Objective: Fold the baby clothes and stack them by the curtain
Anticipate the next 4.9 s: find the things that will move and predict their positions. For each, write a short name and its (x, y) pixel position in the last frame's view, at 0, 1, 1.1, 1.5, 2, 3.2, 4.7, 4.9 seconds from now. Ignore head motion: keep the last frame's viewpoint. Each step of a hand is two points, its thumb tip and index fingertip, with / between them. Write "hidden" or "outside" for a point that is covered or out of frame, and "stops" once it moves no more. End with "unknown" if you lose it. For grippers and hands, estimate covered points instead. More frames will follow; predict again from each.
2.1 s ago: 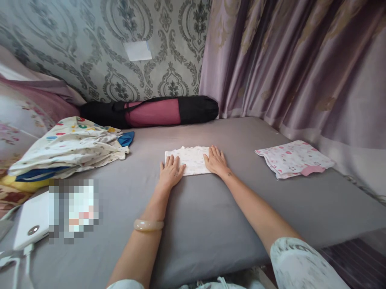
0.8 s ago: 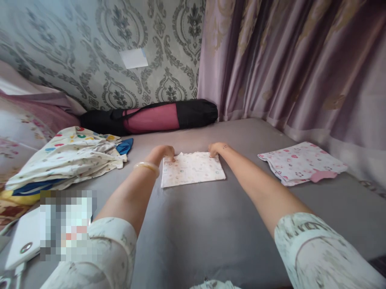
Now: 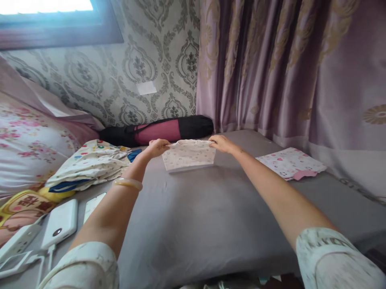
folded white baby garment with faint print: (189, 155) (191, 172) stops
left hand: (169, 147)/(171, 148) (177, 174)/(182, 167) (183, 170)/(185, 165) (187, 171)/(185, 166) (190, 171)/(188, 165) (178, 170)/(176, 166) (162, 167)/(163, 163) (162, 167)/(163, 163)
right hand: (211, 145)/(208, 144) (197, 170)/(193, 164) (191, 170)/(189, 163) (190, 172)/(188, 165) (194, 170)/(192, 164) (203, 165)/(207, 160) (178, 170)/(182, 164) (171, 171)/(174, 165)

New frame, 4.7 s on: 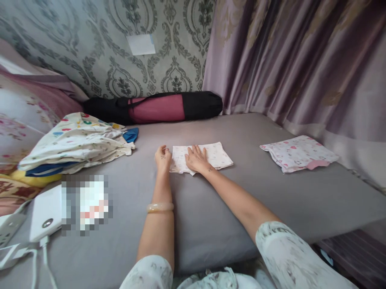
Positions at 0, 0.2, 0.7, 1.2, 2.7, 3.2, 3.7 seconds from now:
left hand: (166, 150)/(166, 146) (166, 150)/(166, 146) (164, 150)/(165, 146) (167, 150)/(168, 145) (179, 153)/(173, 151) (177, 158)/(172, 159) (187, 148)/(182, 149)
right hand: (185, 154)/(188, 148) (177, 155)/(179, 148) (172, 155)/(174, 148) (180, 150)/(181, 143) (221, 144)/(219, 146) (221, 153)/(219, 151) (226, 152)/(225, 152)

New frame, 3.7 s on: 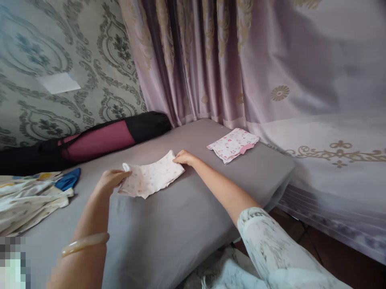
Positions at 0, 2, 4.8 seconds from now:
folded white baby garment with faint print: (151, 177) (233, 141) (187, 151)
left hand: (134, 172)/(129, 175) (221, 144)/(219, 147) (138, 181)/(139, 175)
right hand: (175, 162)/(175, 162) (249, 128)/(247, 128) (156, 169)/(160, 163)

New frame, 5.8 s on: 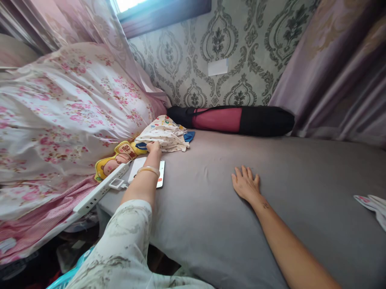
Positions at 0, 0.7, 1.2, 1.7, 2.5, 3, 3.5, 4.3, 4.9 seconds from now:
white printed long-sleeved baby shirt: (173, 139) (186, 137) (217, 153) (240, 161) (255, 188) (249, 186) (257, 184) (253, 182) (256, 175)
right hand: (234, 175)/(236, 169) (235, 175)/(236, 168) (233, 166)/(229, 155) (276, 162)/(262, 158) (282, 193)/(285, 200) (265, 190)/(260, 188) (271, 181)/(274, 182) (274, 178)/(274, 176) (308, 156)/(297, 158)

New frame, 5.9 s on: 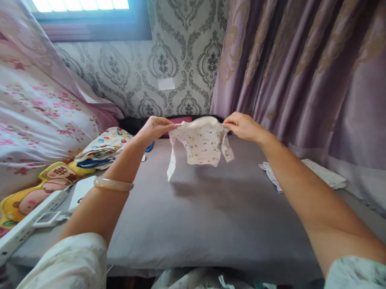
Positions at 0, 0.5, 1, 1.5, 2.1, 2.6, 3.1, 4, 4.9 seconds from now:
white printed long-sleeved baby shirt: (200, 144) (194, 147) (200, 144) (197, 160) (199, 192) (197, 183) (197, 177) (196, 174) (198, 168)
left hand: (177, 122)/(173, 123) (176, 120)/(174, 123) (176, 122)/(175, 126) (165, 127)/(164, 127) (179, 161)/(179, 164) (181, 156)/(181, 158) (183, 151)/(182, 154) (185, 151)/(184, 150) (211, 164)/(212, 160)
right hand: (222, 120)/(222, 123) (222, 119)/(221, 123) (225, 117)/(223, 119) (232, 126)/(230, 127) (216, 160)/(215, 162) (216, 157)/(214, 158) (212, 152)/(212, 154) (208, 150)/(208, 149) (229, 166)/(228, 169)

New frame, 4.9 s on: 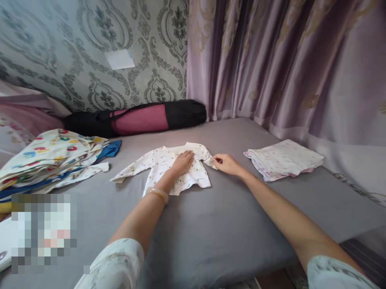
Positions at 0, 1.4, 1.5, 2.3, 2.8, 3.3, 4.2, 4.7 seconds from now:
left hand: (193, 159)/(194, 154) (199, 152)/(198, 147) (199, 153)/(198, 147) (211, 186)/(208, 187) (215, 184)/(214, 186) (182, 187)/(185, 182) (140, 194)/(144, 182) (134, 196)/(144, 189)
right hand: (213, 161)/(212, 164) (232, 149)/(230, 147) (233, 149)/(230, 148) (207, 158)/(203, 160) (208, 155)/(205, 157) (207, 157)/(201, 156) (184, 181)/(183, 169) (175, 195)/(172, 179)

